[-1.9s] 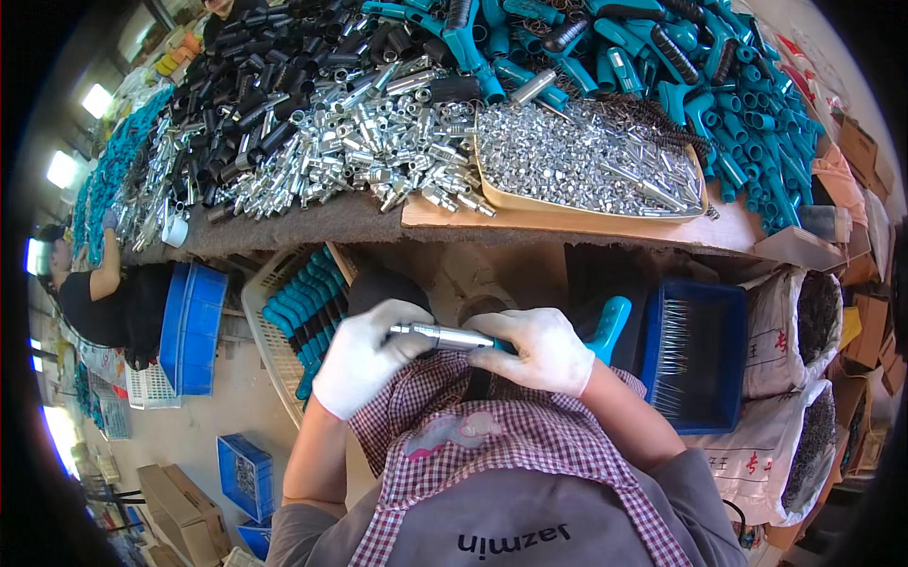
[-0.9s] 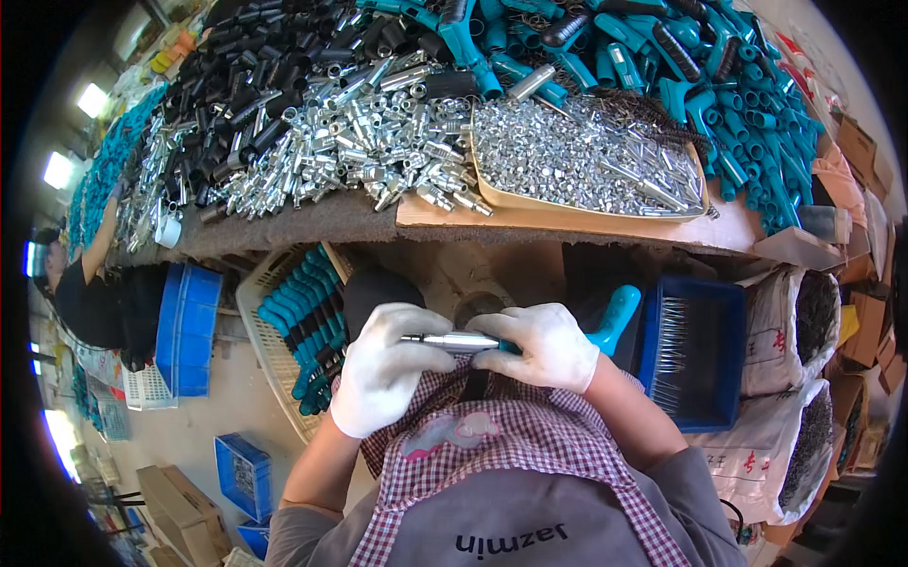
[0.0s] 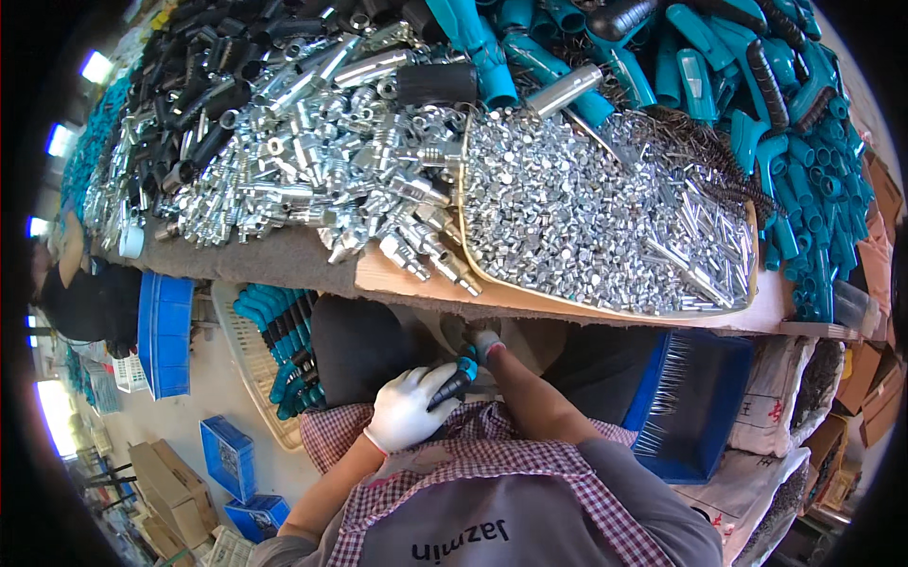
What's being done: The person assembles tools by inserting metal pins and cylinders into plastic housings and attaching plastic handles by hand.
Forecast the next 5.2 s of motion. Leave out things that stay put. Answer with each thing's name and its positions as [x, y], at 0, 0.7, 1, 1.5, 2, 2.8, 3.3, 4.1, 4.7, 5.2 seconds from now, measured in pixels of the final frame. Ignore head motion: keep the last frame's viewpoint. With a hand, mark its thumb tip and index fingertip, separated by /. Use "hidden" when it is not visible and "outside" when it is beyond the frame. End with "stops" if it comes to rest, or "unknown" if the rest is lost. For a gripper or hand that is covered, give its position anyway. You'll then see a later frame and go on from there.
assembled teal tool with black grip and metal nozzle: [457, 377] [448, 361] [461, 350] [452, 334] [248, 350] [296, 371] hidden hidden hidden hidden
slotted metal inner cylinder: hidden hidden hidden hidden hidden hidden [307, 71] [341, 54] [315, 269] [342, 239]
left hand: [448, 403]/[448, 368] [451, 381]/[437, 362] [464, 368]/[454, 352] [466, 357]/[458, 344] [223, 412]/[208, 389] [281, 367]/[281, 364] [295, 102]/[295, 81] [336, 86]/[336, 48] [307, 265]/[327, 244] [303, 137]/[330, 116]
right hand: [460, 338]/[455, 332] [436, 324]/[435, 319] [446, 313]/[443, 306] [450, 305]/[451, 297] [511, 328]/[500, 318] [462, 372]/[440, 356] [397, 270]/[368, 256] [419, 240]/[393, 217] [346, 266]/[318, 283] [362, 225]/[329, 257]

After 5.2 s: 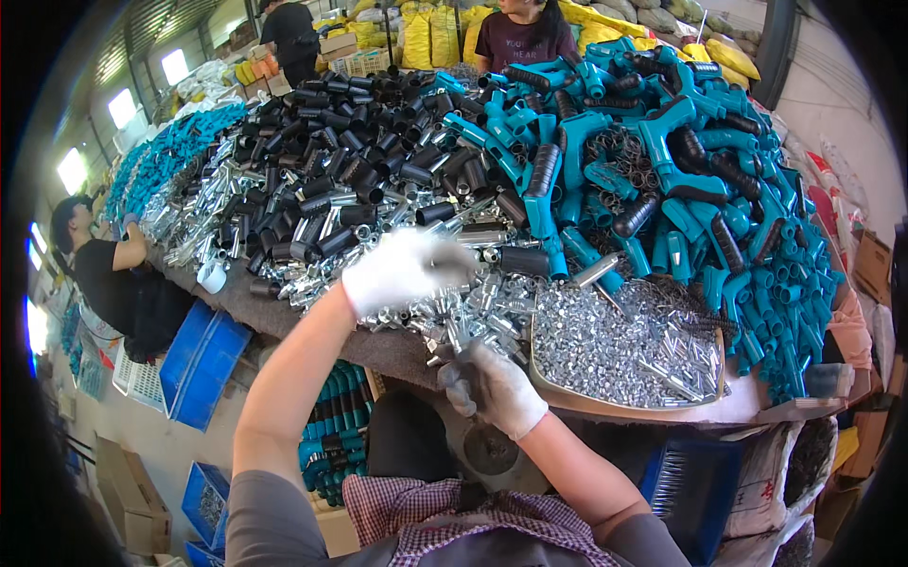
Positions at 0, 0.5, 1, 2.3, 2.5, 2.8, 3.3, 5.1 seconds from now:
slotted metal inner cylinder: [457, 344] [451, 371] [465, 390] [472, 476] [467, 479] [464, 485] [471, 451] [493, 463]
metal outer sleeve tube: hidden [455, 183] [374, 125] [437, 457] [428, 458] [420, 459] [402, 430] [459, 475]
dark coil spring: hidden hidden hidden hidden hidden [652, 275] [516, 444] [510, 458]
left hand: [452, 270]/[468, 261] [447, 203]/[448, 187] [387, 158]/[388, 135] [470, 481]/[431, 413] [462, 479]/[411, 406] [451, 480]/[396, 403] [408, 443]/[366, 377] [480, 483]/[479, 459]
right hand: [476, 338]/[441, 355] [454, 387]/[436, 390] [465, 413]/[455, 405] [639, 301]/[649, 298] [621, 285]/[642, 281] [637, 278]/[653, 273] [530, 460]/[538, 443] [595, 463]/[579, 461]

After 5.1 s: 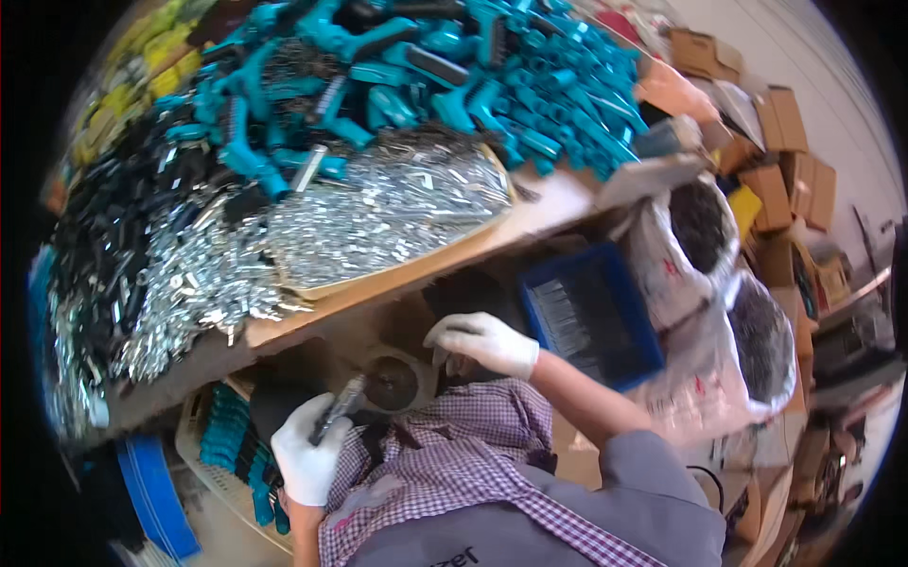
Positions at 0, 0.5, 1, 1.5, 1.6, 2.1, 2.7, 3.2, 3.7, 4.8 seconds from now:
slotted metal inner cylinder: [349, 394] [369, 391] [395, 395] [377, 388] [371, 381] [345, 367] [287, 368] [276, 373] [289, 377] [361, 403]
metal outer sleeve tube: [328, 422] [344, 419] [376, 422] [360, 416] [358, 411] [338, 407] [284, 412] [272, 420] [281, 422] [325, 442]
dark coil spring: [360, 380] [379, 379] [405, 380] [386, 371] [378, 365] [345, 343] [285, 342] [273, 346] [291, 351] [377, 383]
long metal firing pin: hidden hidden hidden hidden [577, 298] [374, 388] [323, 397] [328, 405] [333, 396] hidden
left hand: [350, 419]/[335, 397] [352, 422]/[341, 401] [396, 419]/[385, 397] [375, 415]/[365, 394] [374, 412]/[360, 389] [362, 414]/[333, 378] [301, 410]/[278, 383] [278, 418]/[266, 388] [291, 419]/[278, 396] [346, 445]/[333, 422]
right hand: [446, 339]/[436, 346] [580, 354]/[579, 351] [579, 355]/[586, 352] [578, 321]/[580, 313] [561, 307]/[565, 297] [387, 390]/[391, 370] [347, 408]/[334, 389] [338, 417]/[319, 390] [344, 409]/[338, 393] [371, 391]/[362, 379]

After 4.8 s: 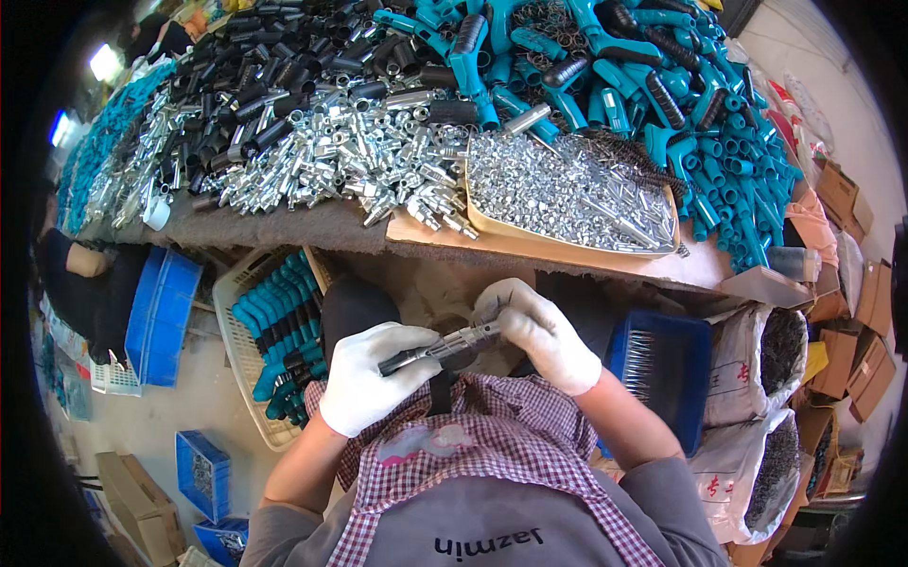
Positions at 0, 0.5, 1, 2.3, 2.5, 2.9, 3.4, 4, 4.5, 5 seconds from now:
slotted metal inner cylinder: [471, 337] [467, 340] [437, 317] [428, 325] [429, 326] [431, 327] [443, 307] hidden hidden hidden
metal outer sleeve tube: [411, 357] [421, 358] [391, 341] [388, 349] [389, 350] [390, 351] [400, 329] [438, 373] [446, 386] hidden
dark coil spring: [497, 326] [486, 333] [459, 304] [449, 312] [450, 313] [451, 315] [467, 293] hidden hidden hidden
teal plastic tube housing: [525, 115] [525, 115] [525, 115] [525, 115] [515, 106] [539, 97] [527, 295] [494, 365] [487, 378] [487, 362]
left hand: [430, 369]/[429, 343] [441, 368]/[438, 342] [418, 346]/[414, 323] [415, 354]/[409, 328] unknown
right hand: [493, 330]/[481, 317] [495, 311]/[450, 316] [542, 194]/[526, 186] [540, 109]/[542, 113] [541, 110]/[543, 112] [564, 114]/[571, 104] [553, 305]/[549, 278] [509, 367]/[494, 353] [505, 374]/[487, 349] [504, 345]/[490, 323]

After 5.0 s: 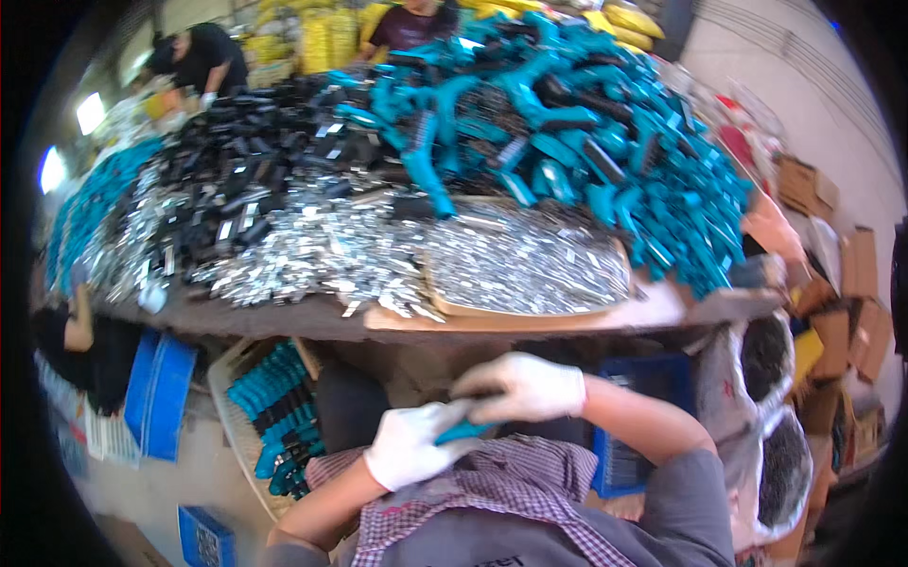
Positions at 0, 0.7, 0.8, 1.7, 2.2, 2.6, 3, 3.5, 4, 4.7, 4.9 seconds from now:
teal plastic tube housing: [465, 428] [456, 413] [452, 411] [453, 418] [453, 422] [441, 413] [453, 420] [460, 425] [453, 420] [455, 385] [453, 377]
thin metal rod: hidden hidden hidden hidden hidden [567, 292] [567, 292] [567, 292] [567, 292] [582, 290] [588, 287]
small metal pin: hidden hidden [572, 256] hidden hidden [490, 365] hidden hidden hidden hidden hidden
left hand: [475, 446]/[472, 409] [450, 443]/[445, 406] [447, 440]/[442, 404] [459, 441]/[449, 411] [456, 438]/[443, 417] [435, 438]/[429, 405] [443, 449]/[439, 412] [449, 452]/[446, 417] [441, 448]/[440, 412] [432, 432]/[436, 393] [433, 424]/[424, 382]
right hand: [479, 412]/[466, 395] [573, 258]/[580, 257] [562, 266]/[567, 263] [468, 419]/[470, 412] [473, 409]/[476, 398] [498, 376]/[488, 366] [457, 425]/[449, 409] [458, 420]/[448, 410] [470, 425]/[454, 400] [579, 303]/[587, 288] [584, 293]/[593, 283]

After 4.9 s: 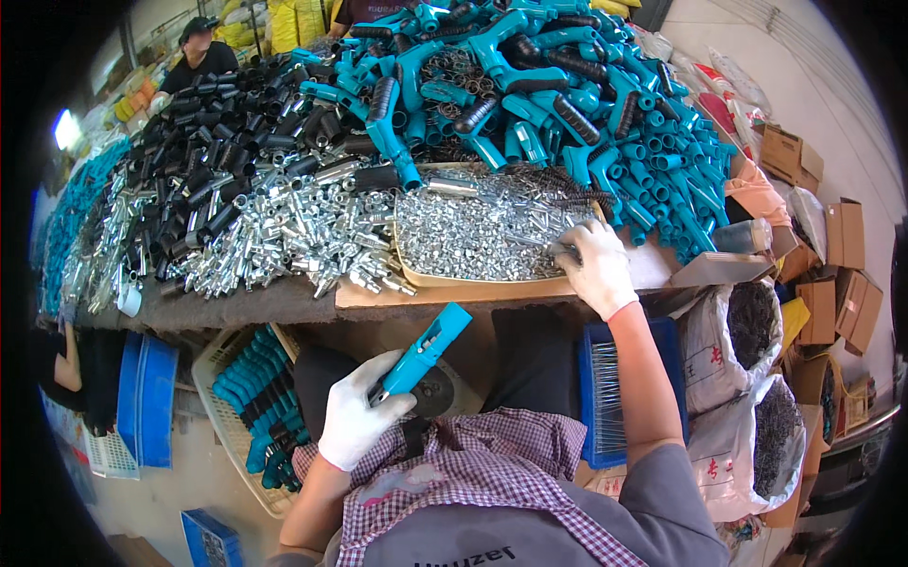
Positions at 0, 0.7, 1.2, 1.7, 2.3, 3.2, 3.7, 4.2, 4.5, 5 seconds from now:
teal plastic tube housing: [426, 350] [410, 346] [404, 342] [375, 353] [397, 373] [405, 399] [413, 401] [417, 385] [396, 359] [401, 351]
thin metal rod: [563, 247] [376, 333] [545, 206] [558, 238] stops
left hand: [409, 402]/[396, 358] [404, 392]/[383, 354] [393, 399]/[371, 351] [385, 406]/[360, 346] [396, 404]/[375, 366] [400, 419]/[391, 353] [415, 420]/[395, 358] [404, 415]/[401, 381] [391, 397]/[381, 362] [397, 393]/[388, 358]
right hand: [560, 253]/[569, 243] [433, 358]/[413, 326] [569, 239]/[565, 211] [479, 249]/[493, 234] [494, 225]/[498, 222] [414, 402]/[406, 383] [432, 401]/[412, 378] [491, 239]/[498, 238] [467, 296]/[469, 290] [407, 377]/[423, 366]

